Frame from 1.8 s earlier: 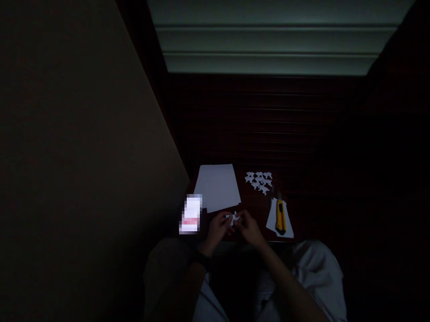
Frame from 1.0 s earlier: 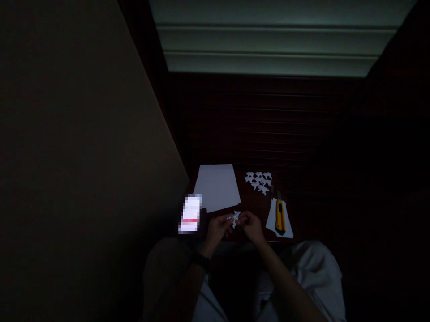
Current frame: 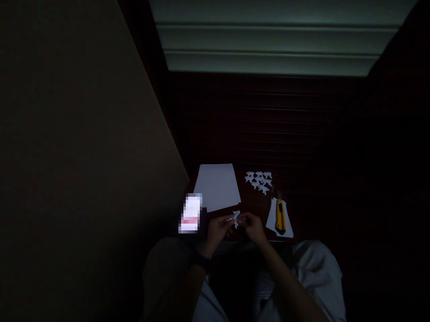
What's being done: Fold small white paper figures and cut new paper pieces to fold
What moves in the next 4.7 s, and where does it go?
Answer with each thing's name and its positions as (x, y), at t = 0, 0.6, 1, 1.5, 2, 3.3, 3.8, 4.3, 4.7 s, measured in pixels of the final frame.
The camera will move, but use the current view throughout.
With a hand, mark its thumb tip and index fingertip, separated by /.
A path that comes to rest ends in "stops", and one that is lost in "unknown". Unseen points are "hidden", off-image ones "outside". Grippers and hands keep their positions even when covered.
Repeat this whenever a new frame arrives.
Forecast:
small white folded paper figure: (236, 218) (235, 218) (234, 218) (235, 218) (235, 218) (235, 222) (235, 220) (237, 227) (235, 228)
left hand: (234, 220)/(234, 216) (234, 222)/(234, 217) (235, 223)/(234, 216) (235, 223)/(234, 218) (235, 224)/(232, 221) (235, 225)/(232, 216) (236, 225)/(234, 223) (236, 228)/(235, 227) (235, 222)/(234, 228)
right hand: (240, 220)/(238, 219) (240, 223)/(237, 221) (240, 222)/(238, 220) (241, 224)/(238, 222) (239, 220)/(243, 215) (241, 218)/(240, 215) (243, 216)/(240, 210) (241, 222)/(239, 219) (242, 221)/(241, 222)

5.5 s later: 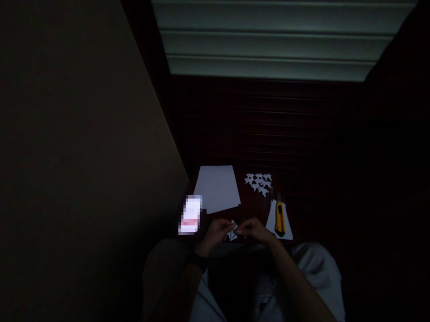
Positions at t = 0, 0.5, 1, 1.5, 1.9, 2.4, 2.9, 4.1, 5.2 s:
left hand: (235, 224)/(234, 230) (233, 221)/(233, 226) (232, 220)/(232, 219) (232, 221)/(232, 221) (231, 220)/(232, 222) (230, 219)/(230, 224) stops
right hand: (240, 233)/(238, 233) (241, 224)/(238, 223) (239, 221)/(239, 220) (238, 222)/(239, 219) (237, 223)/(238, 220) (236, 225)/(235, 223) (236, 224)/(236, 220) (236, 227)/(234, 220) (235, 226)/(234, 222)

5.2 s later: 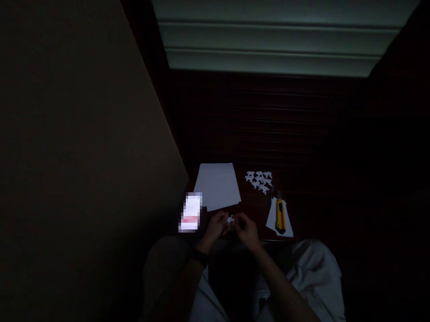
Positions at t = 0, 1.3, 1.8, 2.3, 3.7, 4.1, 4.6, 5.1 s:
right hand: (236, 223)/(234, 220) (236, 219)/(236, 216) (238, 219)/(238, 218) (238, 219)/(237, 218) (239, 222)/(238, 219) (239, 223)/(240, 219) (240, 224)/(241, 221) (238, 223)/(243, 220)

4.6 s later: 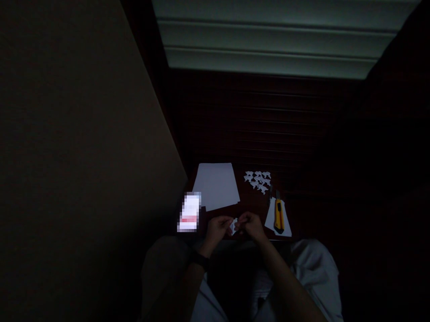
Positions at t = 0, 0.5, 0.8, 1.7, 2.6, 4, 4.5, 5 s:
left hand: (232, 220)/(234, 220) (232, 220)/(234, 220) (232, 220)/(233, 221) (231, 218)/(230, 211) (233, 223)/(232, 225) stops

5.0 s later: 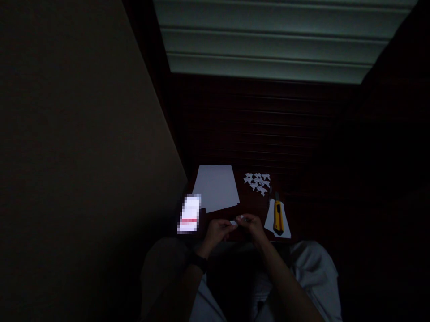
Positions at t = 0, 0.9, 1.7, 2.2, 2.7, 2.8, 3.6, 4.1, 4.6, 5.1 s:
left hand: (235, 225)/(234, 228) (230, 219)/(232, 224) (230, 220)/(231, 227) (229, 220)/(231, 226) (229, 221)/(230, 227) (229, 221)/(231, 227) (232, 222)/(233, 225) (233, 223)/(233, 219) stops
right hand: (239, 220)/(239, 217) (236, 232)/(234, 222) (235, 233)/(232, 224) (235, 230)/(232, 222) (235, 224)/(233, 224) (236, 223)/(234, 222) (236, 221)/(238, 216) (237, 224)/(238, 217) (236, 225)/(236, 216) (234, 227)/(236, 216)

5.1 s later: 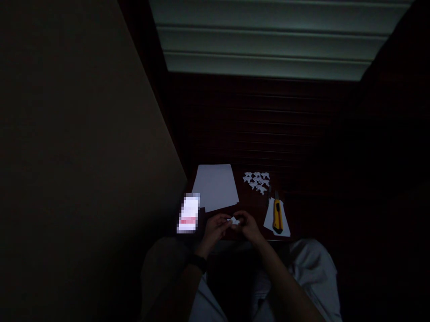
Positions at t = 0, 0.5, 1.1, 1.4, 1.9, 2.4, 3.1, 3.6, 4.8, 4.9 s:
right hand: (233, 226)/(235, 215) (233, 230)/(234, 217) (233, 231)/(232, 220) (232, 230)/(232, 220) (232, 228)/(232, 220) (233, 227)/(234, 217) (236, 219)/(239, 210) (231, 231)/(234, 212) (237, 218)/(235, 214) (237, 218)/(235, 214)

